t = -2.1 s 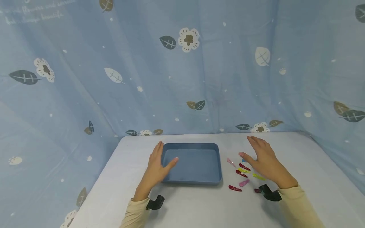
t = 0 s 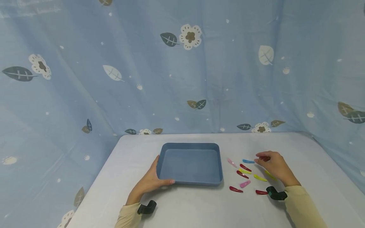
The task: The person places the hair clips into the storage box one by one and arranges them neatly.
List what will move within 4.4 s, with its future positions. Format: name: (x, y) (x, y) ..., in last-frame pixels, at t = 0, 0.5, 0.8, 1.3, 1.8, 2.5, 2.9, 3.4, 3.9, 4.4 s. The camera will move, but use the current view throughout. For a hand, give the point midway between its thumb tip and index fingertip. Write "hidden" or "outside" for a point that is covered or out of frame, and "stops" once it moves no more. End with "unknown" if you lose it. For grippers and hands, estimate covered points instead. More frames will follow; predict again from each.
blue hair clip: (248, 161) (248, 161) (248, 161) (248, 161) (248, 160) (245, 157) (243, 156) (239, 153) (228, 150) (214, 145)
right hand: (257, 161) (256, 164) (255, 164) (254, 165) (254, 165) (251, 162) (250, 161) (245, 158) (234, 152) (221, 147)

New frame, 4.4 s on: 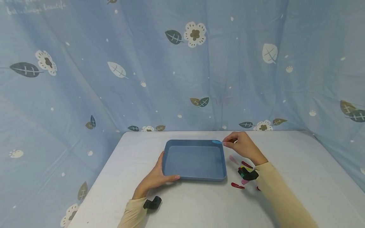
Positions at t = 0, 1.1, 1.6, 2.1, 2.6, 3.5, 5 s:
blue hair clip: (217, 142) (196, 141) (190, 143) (185, 145) (181, 148) (178, 150) (177, 151)
right hand: (223, 144) (199, 143) (193, 145) (188, 147) (184, 150) (182, 151) (180, 152)

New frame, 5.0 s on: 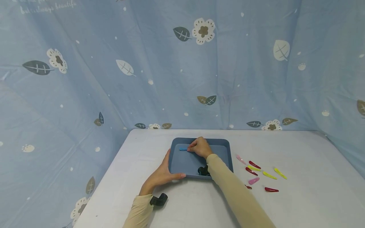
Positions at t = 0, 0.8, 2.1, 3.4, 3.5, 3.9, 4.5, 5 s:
right hand: (186, 151) (187, 150) (201, 135) (246, 146) (247, 147) (248, 153) (246, 160) (246, 164)

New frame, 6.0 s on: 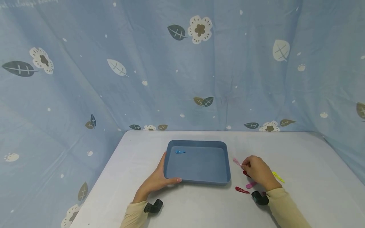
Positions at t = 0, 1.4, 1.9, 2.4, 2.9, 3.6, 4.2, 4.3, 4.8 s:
light pink hair clip: (237, 162) (237, 165) (237, 165) (235, 161) (228, 157) (212, 151) (201, 148) (200, 148) (197, 148)
right hand: (243, 170) (243, 168) (242, 168) (241, 165) (234, 160) (221, 155) (210, 151) (208, 151) (206, 150)

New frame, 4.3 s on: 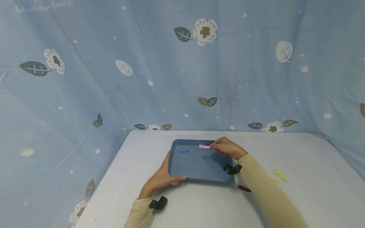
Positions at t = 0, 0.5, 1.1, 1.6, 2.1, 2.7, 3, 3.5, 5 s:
light pink hair clip: (204, 146) (201, 147) (198, 148) (197, 150) stops
right hand: (212, 150) (210, 149) (207, 149) (204, 151) (203, 152) (202, 152) (201, 153) (201, 152) (214, 141)

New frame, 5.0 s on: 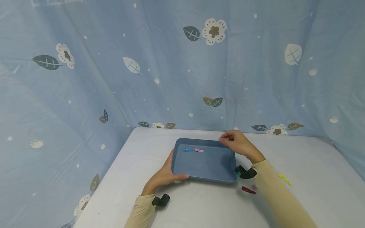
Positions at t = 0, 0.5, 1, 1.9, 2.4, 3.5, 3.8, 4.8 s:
right hand: (219, 141) (238, 146) (253, 154) (264, 167) (265, 173) stops

